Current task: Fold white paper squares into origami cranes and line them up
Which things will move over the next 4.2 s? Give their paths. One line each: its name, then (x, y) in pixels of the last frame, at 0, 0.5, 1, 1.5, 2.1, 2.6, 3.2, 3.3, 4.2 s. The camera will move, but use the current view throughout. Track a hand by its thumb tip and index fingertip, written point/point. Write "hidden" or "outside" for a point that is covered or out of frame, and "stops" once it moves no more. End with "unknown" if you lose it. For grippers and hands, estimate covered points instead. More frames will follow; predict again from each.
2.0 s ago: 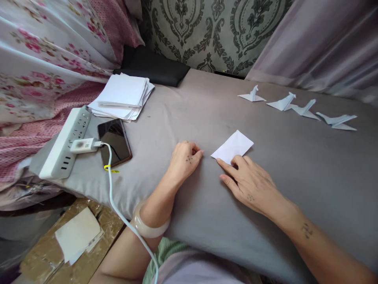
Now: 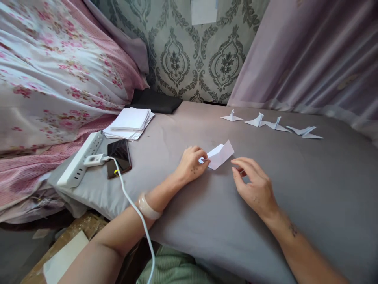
white paper square being folded: (219, 155) (220, 157) (220, 152) (204, 152) (202, 153) (202, 153) (203, 152) (203, 152) (206, 151)
left hand: (208, 161)/(206, 161) (204, 156)/(208, 157) (205, 161)/(211, 165) (210, 166)/(209, 169) (214, 168)/(209, 171) (209, 163)/(206, 167) (210, 161)/(205, 168) (211, 161)/(205, 168) (209, 159)/(206, 164)
right hand: (236, 171)/(229, 163) (241, 176)/(226, 173) (245, 172)/(229, 160) (230, 175)/(222, 165) (220, 173)/(217, 174) (221, 171)/(220, 174) (221, 170)/(222, 175) (221, 170)/(222, 174) (218, 176)/(213, 170)

